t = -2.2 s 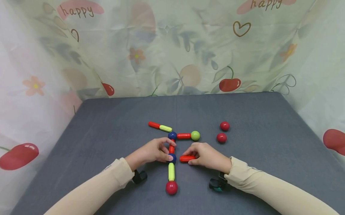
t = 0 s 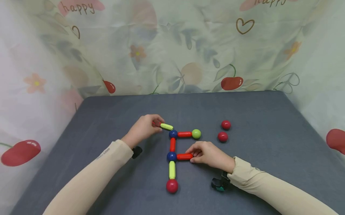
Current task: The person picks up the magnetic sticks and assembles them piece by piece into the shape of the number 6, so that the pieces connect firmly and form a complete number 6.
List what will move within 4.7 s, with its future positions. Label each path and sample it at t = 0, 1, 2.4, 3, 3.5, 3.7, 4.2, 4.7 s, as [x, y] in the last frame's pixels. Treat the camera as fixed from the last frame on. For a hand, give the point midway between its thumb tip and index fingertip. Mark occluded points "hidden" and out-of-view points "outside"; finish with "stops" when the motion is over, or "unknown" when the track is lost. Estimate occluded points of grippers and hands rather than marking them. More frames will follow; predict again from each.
red magnetic stick: [156, 124] hidden [150, 128] [157, 128] [171, 137] [178, 142] [190, 155] [196, 178]
yellow-green magnetic stick: [167, 127] [163, 124] [158, 128] stops
left hand: [164, 128] [161, 123] [158, 120] [162, 124] [177, 134] [182, 140] [191, 155] [195, 178]

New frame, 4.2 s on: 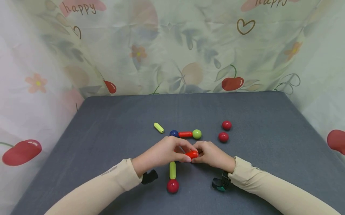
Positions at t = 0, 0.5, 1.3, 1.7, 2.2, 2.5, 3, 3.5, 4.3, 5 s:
red magnetic stick: [190, 155] [196, 178] [197, 187] [196, 186] [196, 186] [196, 186] [196, 186] [196, 186] [193, 186] [189, 186]
left hand: [192, 156] [196, 178] [196, 185] [193, 163] [177, 150] [176, 153] stops
right hand: [190, 156] [190, 155] [190, 155] [190, 156] [189, 156] [189, 156] [189, 155] [189, 163] [188, 185] [186, 185]

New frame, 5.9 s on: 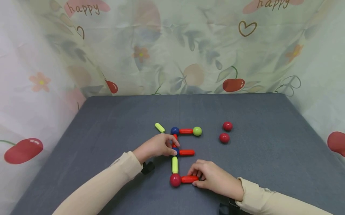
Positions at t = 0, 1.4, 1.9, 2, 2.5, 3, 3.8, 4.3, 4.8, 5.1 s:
red magnetic stick: [190, 179] [190, 171] stops
red magnetic ball: [224, 139] [224, 139] [224, 139] [224, 139] [224, 139] [224, 139] [224, 138] [222, 138] [213, 140] [207, 142]
right hand: [190, 178] [190, 170] [190, 170] [190, 170] [189, 171] [198, 149] [219, 134] [216, 136] [209, 138] [203, 140]

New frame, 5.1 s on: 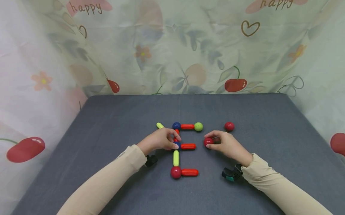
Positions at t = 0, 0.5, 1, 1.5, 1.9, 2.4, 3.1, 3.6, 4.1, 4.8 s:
red magnetic ball: [209, 142] [202, 145] stops
left hand: [179, 143] [179, 143] [179, 143] [179, 143] [179, 143] [180, 143] [164, 121] [160, 124] [161, 128] [164, 129]
right hand: [204, 140] [199, 143] stops

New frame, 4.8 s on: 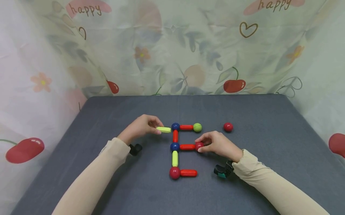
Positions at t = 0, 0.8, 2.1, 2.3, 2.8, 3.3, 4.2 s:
yellow-green magnetic stick: [163, 130] [195, 160] [199, 164] stops
left hand: [163, 130] [193, 158] [194, 160] [190, 146] [178, 140] [178, 143] [178, 143]

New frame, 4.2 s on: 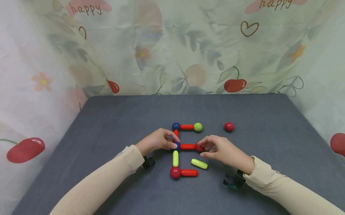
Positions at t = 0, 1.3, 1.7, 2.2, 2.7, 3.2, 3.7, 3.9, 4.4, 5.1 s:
right hand: [199, 149] [197, 160] [201, 158] [201, 157] [199, 156] [200, 156] [200, 157] [200, 157] [200, 157] [213, 139]

